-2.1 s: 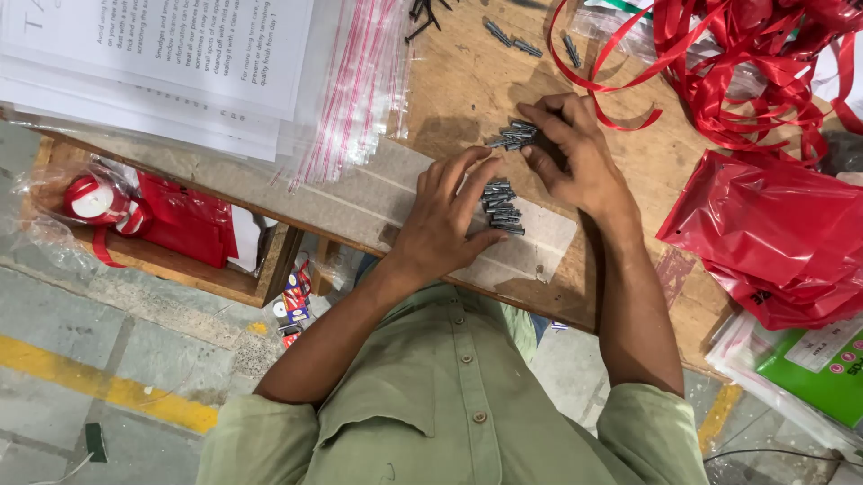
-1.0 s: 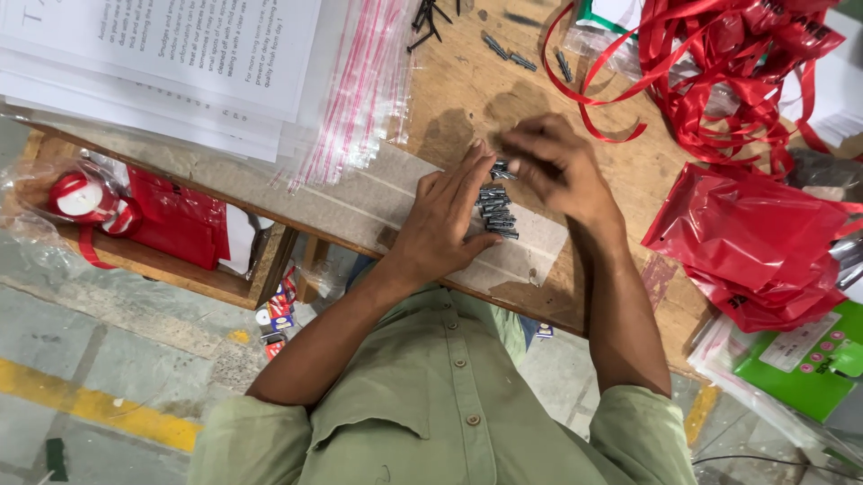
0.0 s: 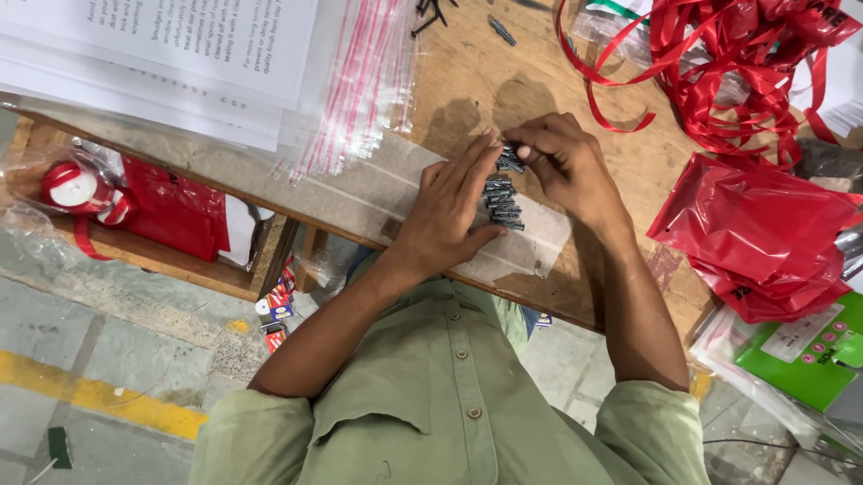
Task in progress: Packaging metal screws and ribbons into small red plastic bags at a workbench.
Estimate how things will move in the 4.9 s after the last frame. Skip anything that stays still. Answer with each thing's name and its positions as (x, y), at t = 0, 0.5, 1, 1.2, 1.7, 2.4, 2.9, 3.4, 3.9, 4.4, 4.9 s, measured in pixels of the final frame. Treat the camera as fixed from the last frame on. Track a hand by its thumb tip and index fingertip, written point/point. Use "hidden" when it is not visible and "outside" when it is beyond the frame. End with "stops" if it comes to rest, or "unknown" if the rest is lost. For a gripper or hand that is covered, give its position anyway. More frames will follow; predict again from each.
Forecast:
bunch of grey wall plugs: (503, 202) (498, 183) (552, 184) (547, 184) (546, 182) (538, 201) stops
small red hardware bag: hidden hidden hidden (172, 196) (167, 193) (280, 202) (402, 216) (436, 197) (433, 208) (441, 249) (464, 244)
left hand: (508, 234)/(495, 144) (460, 206)/(452, 124) (283, 195)/(267, 174) (219, 215)/(173, 196) (175, 216)/(161, 199) (301, 265)/(275, 219) (422, 237)/(362, 172) (428, 196)/(384, 154) (464, 285)/(409, 171) (462, 295)/(429, 194) (487, 320)/(457, 219)
right hand: (519, 155)/(509, 134) (493, 219)/(480, 184) (535, 215)/(530, 185) (531, 216)/(527, 187) (528, 213)/(524, 184) (461, 239)/(478, 199) (458, 209)/(458, 191) (435, 222)/(455, 214) (447, 208)/(469, 203) (444, 258)/(464, 249) (475, 265)/(477, 243)

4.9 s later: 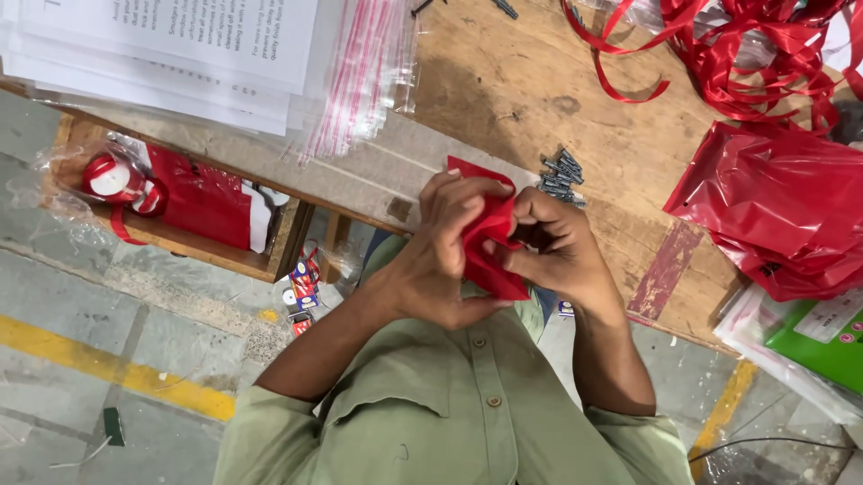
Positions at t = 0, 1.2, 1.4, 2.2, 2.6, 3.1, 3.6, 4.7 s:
bunch of grey wall plugs: (560, 179) (560, 179) (560, 179) (570, 167) (556, 157) (611, 162) (670, 167) (609, 177)
small red hardware bag: (488, 232) (494, 231) (497, 235) (486, 224) (497, 227) (499, 226) (537, 195) (537, 185)
left hand: (513, 308)/(478, 206) (519, 278)/(479, 166) (517, 274)/(484, 169) (512, 251)/(470, 155) (517, 257)/(480, 157) (522, 253)/(484, 156) (558, 244)/(527, 128) (560, 246)/(524, 123)
right hand: (500, 253)/(502, 231) (503, 249)/(503, 226) (526, 263)/(488, 235) (548, 201)/(548, 156) (550, 182)/(540, 149) (562, 161)/(570, 150) (683, 145)/(665, 150) (606, 150)/(593, 167)

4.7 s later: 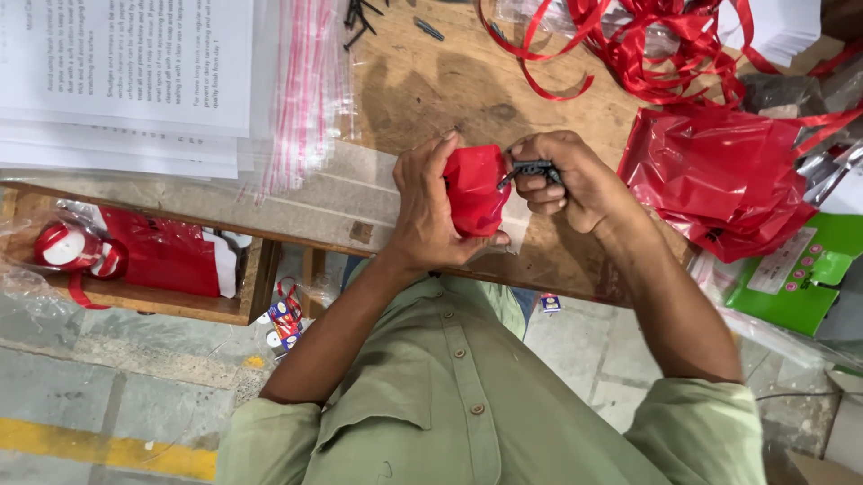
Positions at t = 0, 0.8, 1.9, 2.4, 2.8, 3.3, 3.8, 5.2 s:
bunch of grey wall plugs: (535, 171) (467, 185) hidden hidden (473, 212) (489, 207) hidden hidden
small red hardware bag: (475, 190) (439, 197) (468, 194) (470, 194) (466, 212) (519, 220) (713, 174) (627, 153)
left hand: (509, 241)/(449, 137) (500, 228)/(446, 137) (492, 216)/(442, 139) (491, 216)/(435, 139) (500, 221)/(429, 139) (471, 212)/(457, 142) (488, 214)/(449, 140) (445, 194)/(440, 165)
right hand: (529, 148)/(521, 165) (465, 201)/(470, 194) (543, 172)/(545, 160) (501, 204)/(504, 171) (510, 240)/(509, 232) (534, 240)/(535, 213) (672, 178)/(789, 160) (373, 58)/outside

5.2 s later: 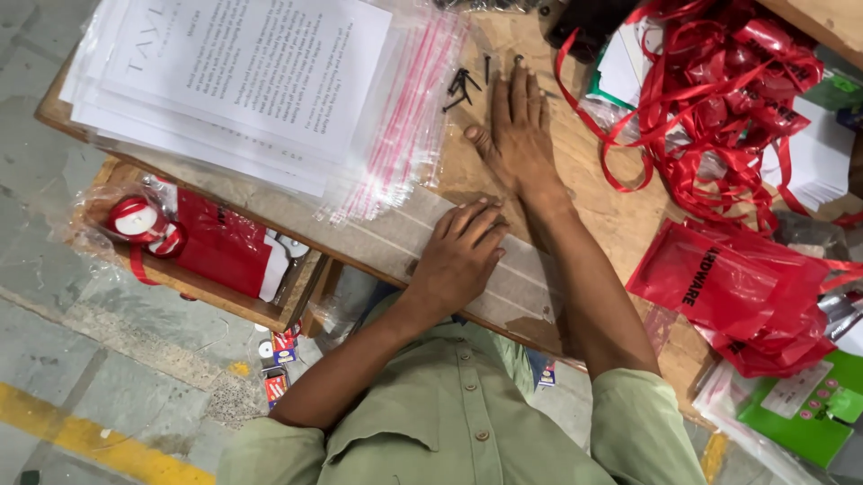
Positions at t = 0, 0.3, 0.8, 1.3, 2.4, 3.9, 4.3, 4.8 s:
clear plastic bag of black screws: outside outside outside outside outside (388, 13) (403, 9) outside
left hand: (500, 253)/(503, 227) (503, 255)/(505, 228) (499, 243)/(505, 225) (496, 256)/(499, 244) (497, 253)/(501, 239) (495, 253)/(498, 237) stops
right hand: (465, 126)/(503, 74) (485, 83)/(521, 42) (477, 73)/(483, 23) outside (311, 20)/outside (312, 11)/outside outside outside

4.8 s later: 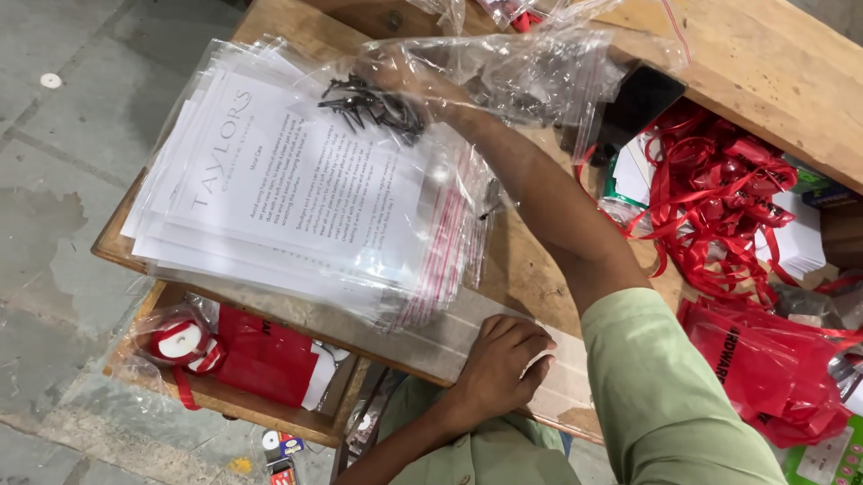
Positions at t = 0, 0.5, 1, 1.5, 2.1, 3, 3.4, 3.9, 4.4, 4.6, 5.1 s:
clear plastic bag of black screws: (411, 108) (434, 113) (406, 111) (406, 111) (406, 111) (406, 111) (388, 101) (400, 100) (418, 71) (448, 99) (445, 138)
handful of black screws: hidden (469, 113) (606, 215) (516, 188) (510, 197) stops
few black screws: hidden hidden hidden hidden hidden hidden hidden hidden hidden (501, 101) (585, 242)
left hand: (546, 361)/(549, 347) (546, 357)/(548, 343) (548, 352)/(549, 338) (552, 359)/(554, 349) (554, 357)/(555, 345) (553, 364)/(552, 349) (545, 361)/(544, 346) (546, 360)/(549, 346) (566, 357)/(573, 343) (566, 361)/(573, 347) (570, 353)/(573, 341)
right hand: (384, 60)/(366, 88) (449, 96)/(449, 115) (595, 180)/(586, 204) (521, 169)/(527, 174) (561, 176)/(555, 169) (625, 206)/(611, 192) (386, 117)/(379, 81) (393, 87)/(400, 85) (440, 81)/(445, 49) (504, 122)/(499, 102) (604, 237)/(593, 219)

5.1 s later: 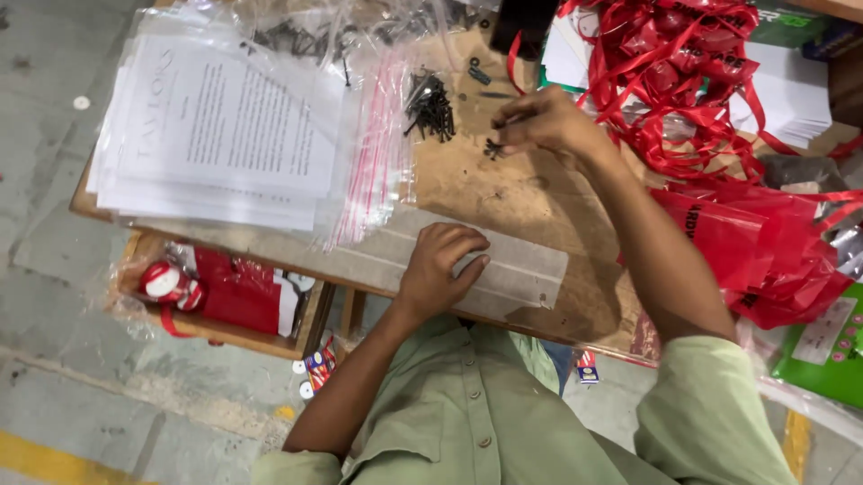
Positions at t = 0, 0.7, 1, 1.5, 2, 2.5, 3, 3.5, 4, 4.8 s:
few black screws: (494, 145) (457, 130) stops
wooden drawer: (222, 294) (222, 294) (222, 294) (222, 294) (222, 294) (222, 294) (222, 294) (210, 312) (210, 311) (209, 260)
right hand: (504, 133)/(496, 119) (531, 168)/(523, 164) (530, 204)/(526, 195) (519, 211)/(516, 201) (502, 206)/(494, 200) (522, 206)/(514, 201) (519, 211)/(511, 204) (512, 213)/(503, 204) (518, 211)/(509, 204) (523, 222)/(516, 208)

